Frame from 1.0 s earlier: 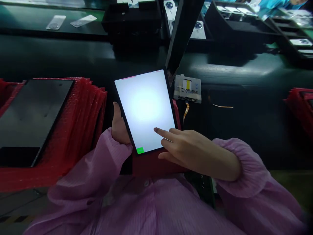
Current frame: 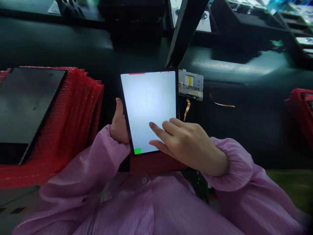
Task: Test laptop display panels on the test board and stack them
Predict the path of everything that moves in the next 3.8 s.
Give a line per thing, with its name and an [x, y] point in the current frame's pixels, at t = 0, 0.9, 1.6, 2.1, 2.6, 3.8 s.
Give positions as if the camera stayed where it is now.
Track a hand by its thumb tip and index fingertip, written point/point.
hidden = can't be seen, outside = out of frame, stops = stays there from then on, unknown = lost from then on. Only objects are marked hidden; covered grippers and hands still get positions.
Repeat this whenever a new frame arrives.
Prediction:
black-framed display panel: [150, 111] [156, 116] [157, 114] [157, 112] hidden [156, 118]
clear protective film: hidden [178, 87] [162, 145] [163, 148] [160, 148] [164, 119]
right hand: [153, 138]/[152, 122] [191, 94]/[187, 95] [210, 161]/[218, 167] [207, 164]/[214, 168] [199, 158]/[202, 163] [186, 86]/[179, 90]

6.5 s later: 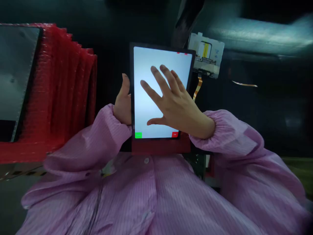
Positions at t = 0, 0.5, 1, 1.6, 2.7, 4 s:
black-framed display panel: [159, 91] [155, 87] [185, 93] [164, 117] [161, 120] [155, 111]
long orange flex cable: [198, 88] [198, 88] [198, 88] [198, 88] [198, 88] [191, 111]
left hand: [123, 72]/[153, 76] [114, 71]/[150, 72] [106, 64]/[142, 69] [154, 120]/[170, 85] [153, 119]/[166, 88] [151, 116]/[164, 87]
right hand: [147, 122]/[140, 86] [186, 60]/[206, 19] [205, 84]/[209, 15] [198, 71]/[183, 71] [209, 58]/[201, 37] [162, 156]/[160, 154]

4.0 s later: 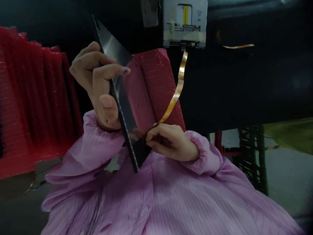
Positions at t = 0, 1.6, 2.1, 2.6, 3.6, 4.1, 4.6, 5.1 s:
black-framed display panel: [125, 98] hidden hidden [143, 99] [148, 100] [158, 91] [147, 94] [136, 98]
red bubble-wrap sleeve: [159, 91] [159, 91] [159, 91] [159, 91] [159, 91] [139, 105] [114, 100] [107, 113]
long orange flex cable: [178, 91] [180, 83] stops
right hand: [149, 145]/[148, 143] [232, 104]/[229, 105] [234, 94]/[227, 94] [233, 93]/[226, 93] [164, 137]/[159, 117] [165, 136]/[166, 108] [163, 135]/[165, 109] [160, 141]/[158, 111]

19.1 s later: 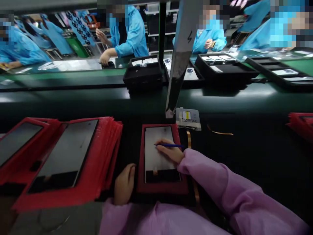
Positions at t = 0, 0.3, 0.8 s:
blue pen: [170, 146] [174, 158] [176, 167]
left hand: [133, 170]/[136, 168] [139, 141]/[140, 145] [140, 127]/[142, 129]
right hand: [157, 147]/[156, 145] [161, 160]/[160, 159] [160, 167]/[168, 171]

